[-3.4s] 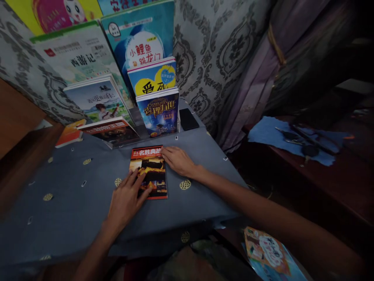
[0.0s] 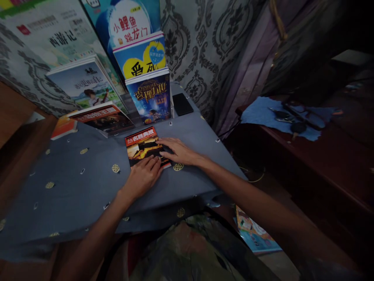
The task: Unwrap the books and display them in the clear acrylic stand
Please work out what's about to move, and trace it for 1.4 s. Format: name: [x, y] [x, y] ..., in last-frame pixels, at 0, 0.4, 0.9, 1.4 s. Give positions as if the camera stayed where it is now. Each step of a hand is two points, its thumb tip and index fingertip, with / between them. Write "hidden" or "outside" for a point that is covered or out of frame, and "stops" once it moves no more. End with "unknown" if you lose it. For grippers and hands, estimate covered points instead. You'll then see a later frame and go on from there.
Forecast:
left hand: [161, 169]/[162, 161] [160, 180]/[159, 161] [141, 165]/[132, 152] [126, 147]/[124, 144]
right hand: [160, 153]/[154, 143] [161, 166]/[153, 145] [161, 168]/[155, 145] [159, 169]/[155, 145]

